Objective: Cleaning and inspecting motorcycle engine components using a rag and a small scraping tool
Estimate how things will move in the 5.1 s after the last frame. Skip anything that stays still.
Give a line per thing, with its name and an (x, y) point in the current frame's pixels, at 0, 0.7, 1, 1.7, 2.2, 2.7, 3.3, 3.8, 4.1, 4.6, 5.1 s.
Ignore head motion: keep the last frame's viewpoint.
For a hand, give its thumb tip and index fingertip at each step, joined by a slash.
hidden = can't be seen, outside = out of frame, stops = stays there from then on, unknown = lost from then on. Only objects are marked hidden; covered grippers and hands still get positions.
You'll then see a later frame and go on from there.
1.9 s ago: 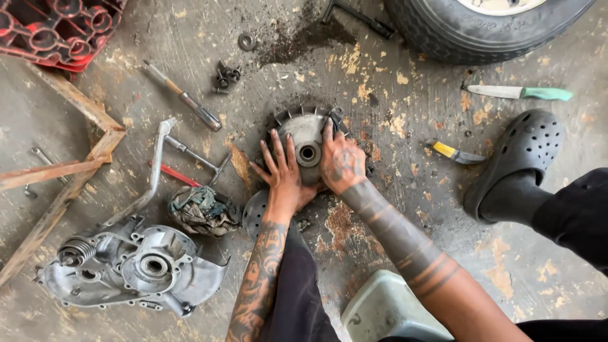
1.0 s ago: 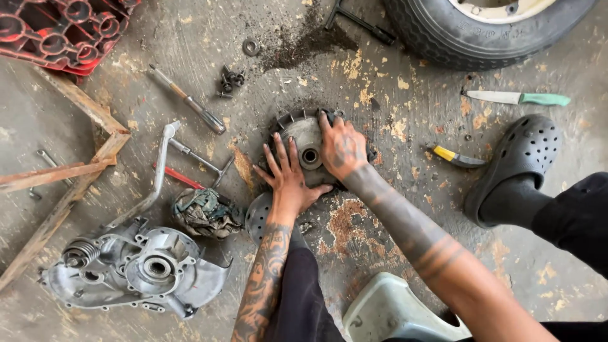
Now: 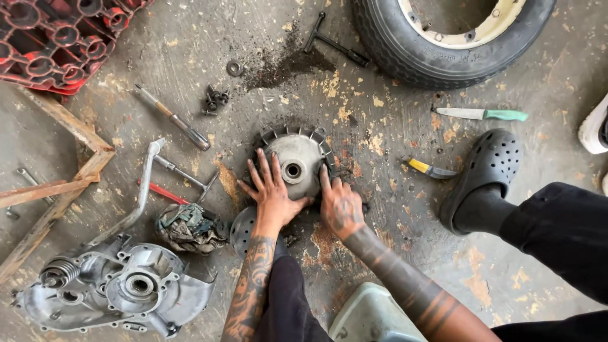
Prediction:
dark dirty rag: (327, 173) (337, 227) (361, 190) (335, 175) (331, 218) outside hidden outside outside (323, 298) (360, 289)
round finned metal brake drum: (294, 170) (292, 166) (297, 171) (298, 170) (251, 177) stops
left hand: (307, 201)/(273, 155) (311, 200)/(271, 151) (318, 199)/(266, 159) (312, 198)/(282, 140) (286, 224)/(286, 211) unknown
right hand: (330, 197)/(324, 166) (339, 216)/(335, 190) (367, 191)/(365, 165) (340, 174)/(333, 158) (355, 194)/(358, 175) unknown

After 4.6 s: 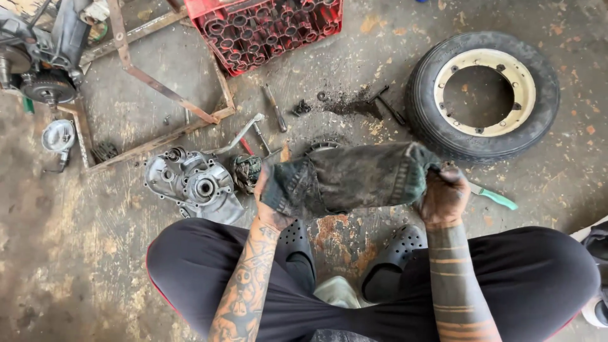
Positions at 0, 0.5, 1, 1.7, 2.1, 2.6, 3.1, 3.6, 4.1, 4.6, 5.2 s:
dark dirty rag: (350, 180) (367, 186) (432, 199) (421, 198) (356, 221) (368, 165) (357, 166) (332, 133) (315, 150) (329, 128) (308, 126)
left hand: (275, 169)/(291, 164) (315, 178)/(313, 179) (370, 226)/(351, 224) (324, 228)/(305, 196) (339, 212)/(341, 206) (358, 161)/(348, 153) (347, 164)/(349, 170) (334, 176)/(305, 160) (333, 180)/(309, 164) (334, 173)/(308, 159) (333, 173)/(309, 159)
right hand: (444, 173)/(439, 168) (426, 181)/(425, 170) (496, 189)/(490, 173) (443, 190)/(436, 172) (383, 202)/(387, 179) (371, 154)/(373, 154) (351, 175)/(359, 165) (332, 140)/(335, 129) (318, 154)/(317, 151) (329, 141)/(328, 130) (308, 133)/(305, 128)

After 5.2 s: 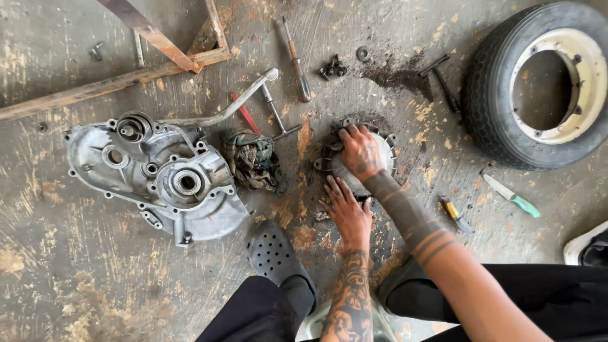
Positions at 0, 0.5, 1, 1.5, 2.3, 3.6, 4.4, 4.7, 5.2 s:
dark dirty rag: (348, 133) (357, 153) (356, 146) (387, 124) (375, 165) (356, 169) (365, 164) stops
round finned metal brake drum: (359, 163) (360, 162) (363, 166) (373, 171) (373, 164) (369, 169) (375, 166) stops
left hand: (367, 199)/(339, 179) (372, 197)/(337, 176) (379, 195)/(343, 173) (385, 193)/(345, 176) (379, 192)/(353, 175) (373, 190)/(355, 172) (384, 195)/(352, 174) stops
right hand: (347, 144)/(342, 135) (366, 164)/(356, 147) (354, 158)/(349, 145) (367, 131)/(371, 115) (365, 184)/(366, 166) (340, 187)/(349, 153) (350, 187)/(358, 151) (351, 193)/(359, 158) (347, 188)/(355, 152)

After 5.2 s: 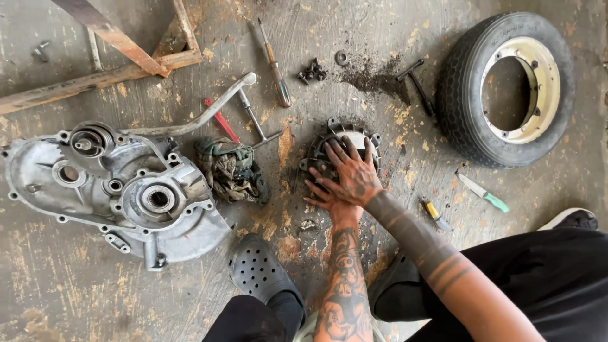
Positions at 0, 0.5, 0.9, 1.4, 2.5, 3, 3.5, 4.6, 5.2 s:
dark dirty rag: (336, 158) (362, 153) (341, 151) (342, 152) (341, 144) (335, 142) (338, 143) (336, 148) (342, 150)
left hand: (351, 181)/(321, 164) (358, 185)/(322, 166) (357, 187)/(325, 164) (355, 186)/(323, 164) (363, 184)/(327, 165) (361, 183)/(327, 168) stops
right hand: (319, 179)/(325, 141) (345, 162)/(357, 136) (326, 174)/(329, 147) (322, 177)/(326, 147) (327, 171)/(330, 140) (322, 174)/(325, 143) (325, 178)/(328, 146) (321, 180)/(325, 151) (321, 172)/(327, 148)

